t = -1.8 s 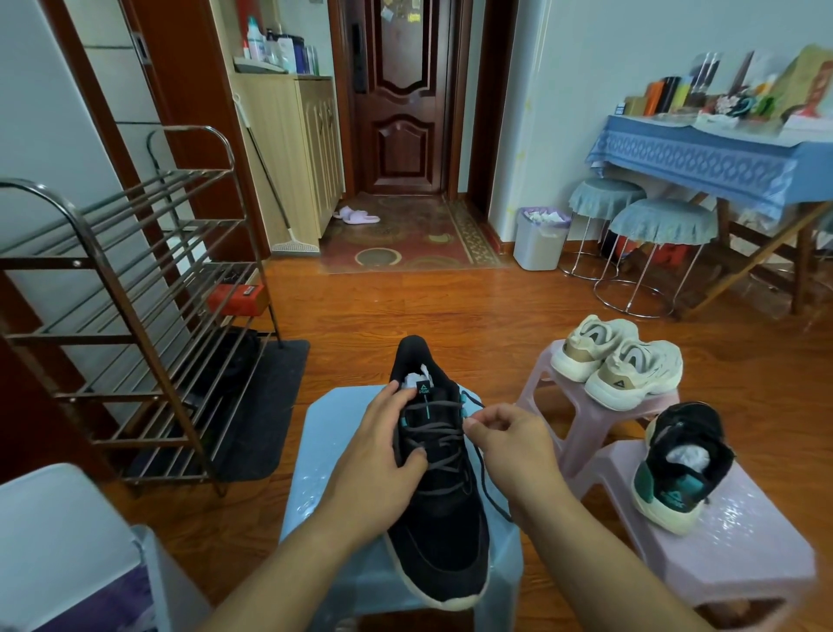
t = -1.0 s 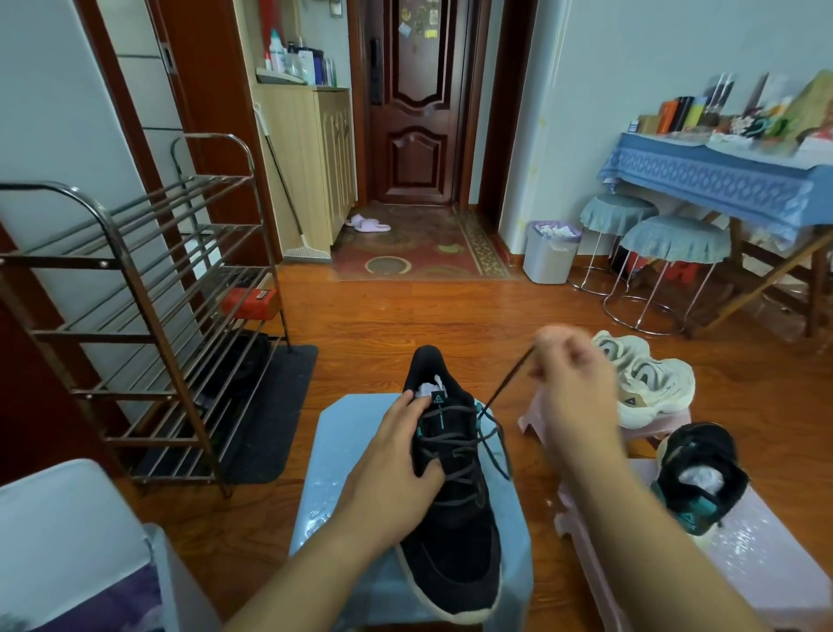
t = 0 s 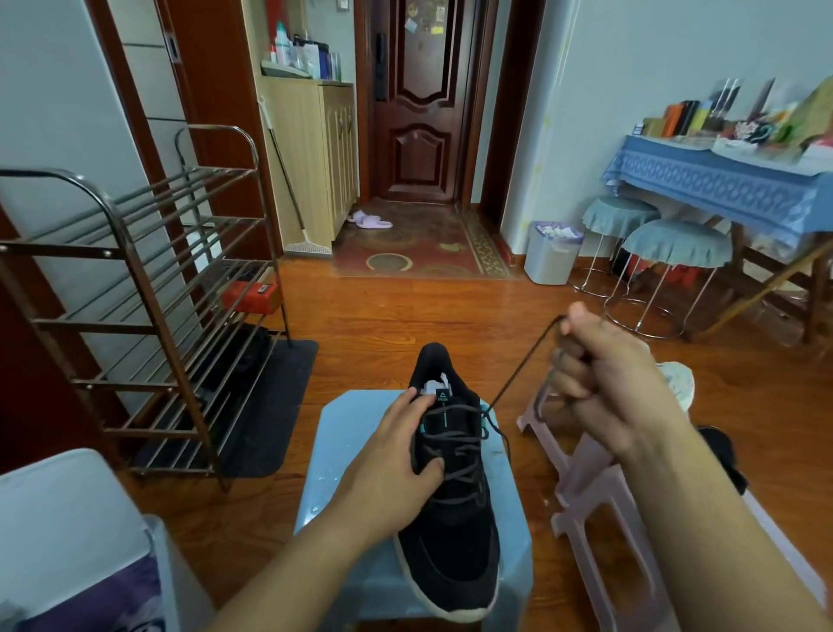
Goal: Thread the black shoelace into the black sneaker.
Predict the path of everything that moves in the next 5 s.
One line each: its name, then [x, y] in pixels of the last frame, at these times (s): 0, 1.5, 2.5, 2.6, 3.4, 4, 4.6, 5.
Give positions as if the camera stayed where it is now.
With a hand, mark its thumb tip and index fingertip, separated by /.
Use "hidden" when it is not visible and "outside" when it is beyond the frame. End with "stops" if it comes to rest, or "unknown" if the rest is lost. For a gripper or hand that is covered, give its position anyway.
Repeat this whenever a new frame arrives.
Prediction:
black sneaker with teal accents: [449, 486] [433, 475] [428, 475] [429, 475] [434, 474] [434, 471] [436, 478] [438, 482]
black shoelace: [466, 437] [425, 424] [422, 426] [422, 427] [422, 428] [417, 425] [419, 423] [370, 428]
left hand: [444, 453]/[433, 384] [409, 423]/[419, 403] [406, 416]/[417, 402] [407, 415]/[419, 401] [405, 420]/[418, 401] [405, 418]/[417, 415] [404, 416]/[405, 424] [185, 432]/[186, 425]
right hand: [566, 311]/[563, 334] [436, 432]/[433, 436] [437, 445]/[438, 449] [433, 434]/[435, 443] [425, 430]/[425, 438] [415, 419]/[415, 428] [421, 419]/[419, 424] [431, 429]/[423, 414]

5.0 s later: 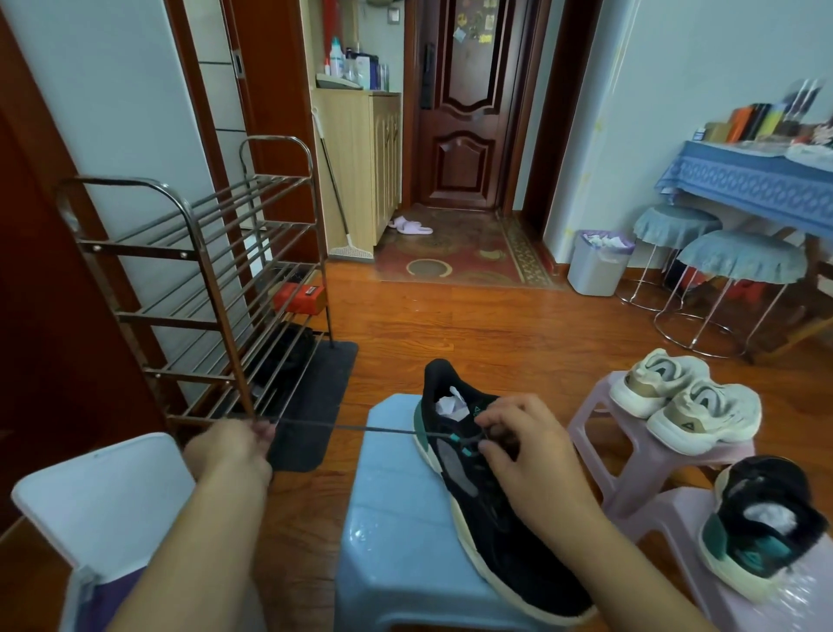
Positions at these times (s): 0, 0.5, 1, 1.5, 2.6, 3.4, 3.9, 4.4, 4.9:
black sneaker with teal accents: [492, 493] [499, 492] [439, 492] [439, 492] [454, 492] [455, 496] [454, 497] [457, 489] [457, 489]
black shoelace: [416, 433] [493, 459] [440, 458] [446, 460] [458, 454] [459, 449] [458, 461] [458, 454] [472, 422]
left hand: [247, 423]/[247, 418] [461, 408]/[451, 445] [390, 389]/[401, 409] [400, 391]/[419, 413] [436, 423]/[423, 403] [451, 469]/[442, 433] [441, 439]/[446, 423] [422, 376]/[445, 385] [466, 380]/[479, 412]
right hand: [483, 439]/[475, 422] [537, 464]/[521, 450] [513, 488]/[491, 475] [479, 436]/[480, 446] [479, 438]/[467, 426] [466, 476]/[462, 450] [483, 430]/[468, 426] [501, 389]/[498, 405] [506, 354]/[503, 363]

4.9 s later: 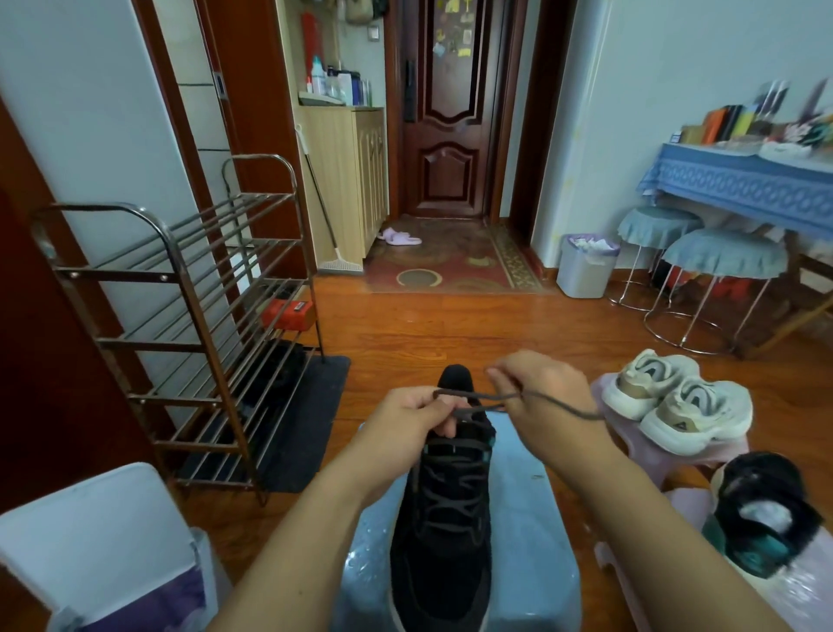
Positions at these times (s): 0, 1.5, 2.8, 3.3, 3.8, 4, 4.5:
black shoelace: [459, 437] [458, 451] [471, 457] [466, 444] [453, 451] [454, 446] [459, 471]
left hand: [451, 393]/[466, 426] [418, 397]/[447, 408] [473, 447]/[474, 438] [466, 400]/[437, 424] [373, 413]/[392, 424] [398, 400]/[405, 416] [476, 394]/[484, 414]
right hand: [491, 365]/[488, 374] [537, 416]/[515, 427] [470, 420]/[465, 427] [474, 403]/[463, 407] [521, 386]/[515, 392] [523, 387]/[517, 387] [474, 373]/[474, 372]

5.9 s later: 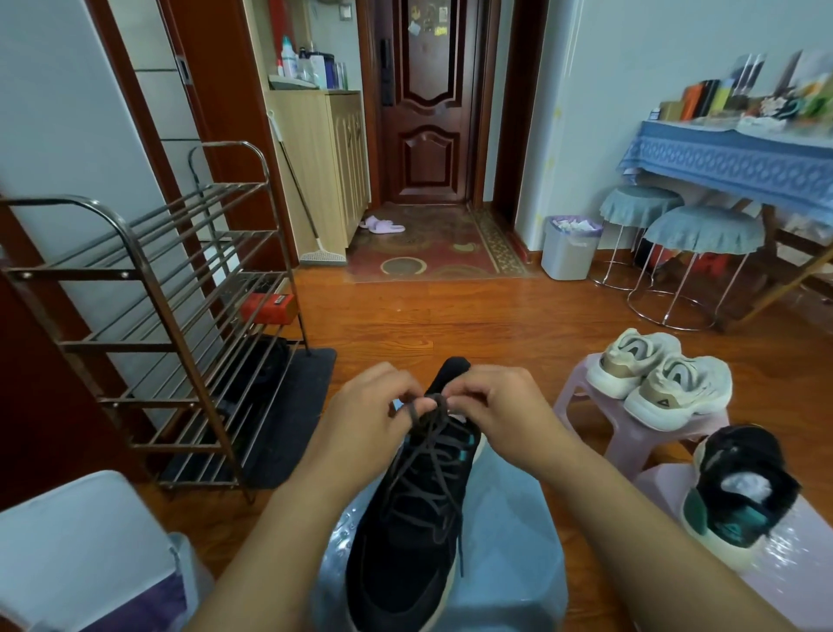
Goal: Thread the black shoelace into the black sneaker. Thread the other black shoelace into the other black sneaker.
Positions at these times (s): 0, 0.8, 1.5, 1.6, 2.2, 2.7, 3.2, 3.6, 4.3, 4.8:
black sneaker with teal accents: [418, 499] [421, 501] [415, 450] [477, 411] outside outside stops
black sneaker with teal accents: [738, 494] [738, 494] [738, 494] [738, 494] [757, 483] [718, 416] [433, 480] [435, 454] stops
black shoelace: [432, 446] [438, 437] [399, 418] [487, 364] outside hidden hidden hidden hidden hidden
left hand: [430, 396]/[420, 405] [436, 481]/[435, 422] [355, 463]/[341, 378] [402, 446]/[396, 373] [762, 528]/[747, 482] [614, 439]/[626, 432] [335, 461]/[357, 400] [453, 491]/[496, 469] outside outside
right hand: [451, 393]/[445, 398] [497, 402]/[457, 361] [491, 482]/[493, 453] [544, 453]/[559, 427] outside [797, 439]/outside [418, 463]/[449, 434] [505, 490]/[528, 450] outside outside

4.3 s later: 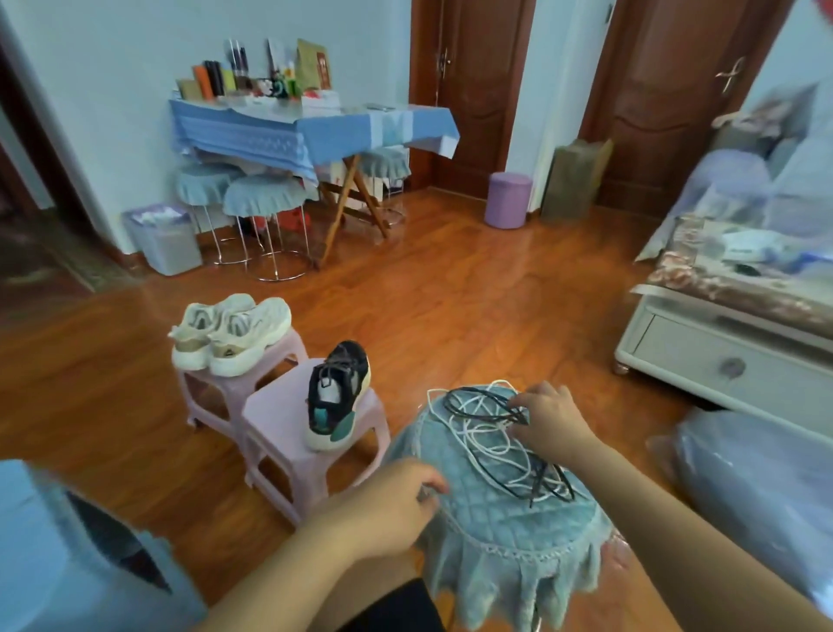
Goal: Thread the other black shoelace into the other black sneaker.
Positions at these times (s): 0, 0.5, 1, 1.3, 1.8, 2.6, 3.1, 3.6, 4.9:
black shoelace: [505, 437] [505, 436] [504, 396] [422, 407] outside outside outside outside outside
left hand: [439, 489]/[452, 485] [406, 464]/[423, 456] [420, 433]/[429, 388] [342, 348]/[351, 366] unknown
right hand: [505, 427]/[507, 406] [504, 415]/[512, 400] [519, 378]/[526, 394] [354, 343]/[359, 364] outside outside outside outside outside

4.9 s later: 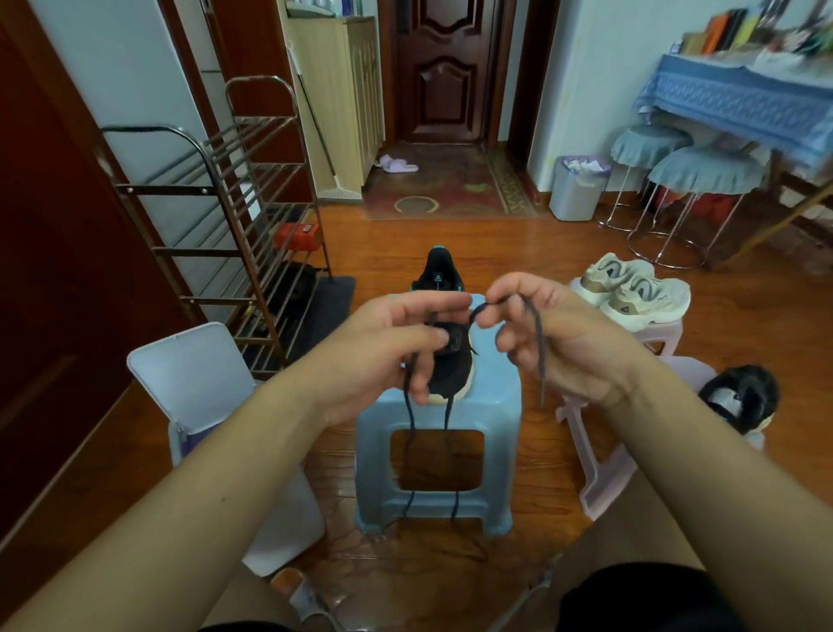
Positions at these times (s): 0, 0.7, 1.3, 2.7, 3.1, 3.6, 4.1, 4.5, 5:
black shoelace: [442, 391] [443, 497] [433, 357] [464, 346] [464, 348] [452, 334] [471, 351] [482, 421] [482, 439]
left hand: [437, 338]/[467, 305] [401, 419]/[416, 374] [434, 337]/[451, 346] [453, 347]/[451, 316] [452, 348]/[450, 318] [451, 348]/[446, 314] [431, 344]/[435, 319] [404, 517]/[411, 527] [451, 531]/[460, 534]
right hand: [496, 305]/[482, 306] [492, 394]/[471, 382] [465, 292]/[450, 308] [466, 345]/[465, 351] [465, 338]/[464, 345] [449, 327]/[451, 330] [522, 310]/[523, 310] [494, 523]/[500, 522] [479, 474]/[490, 493]

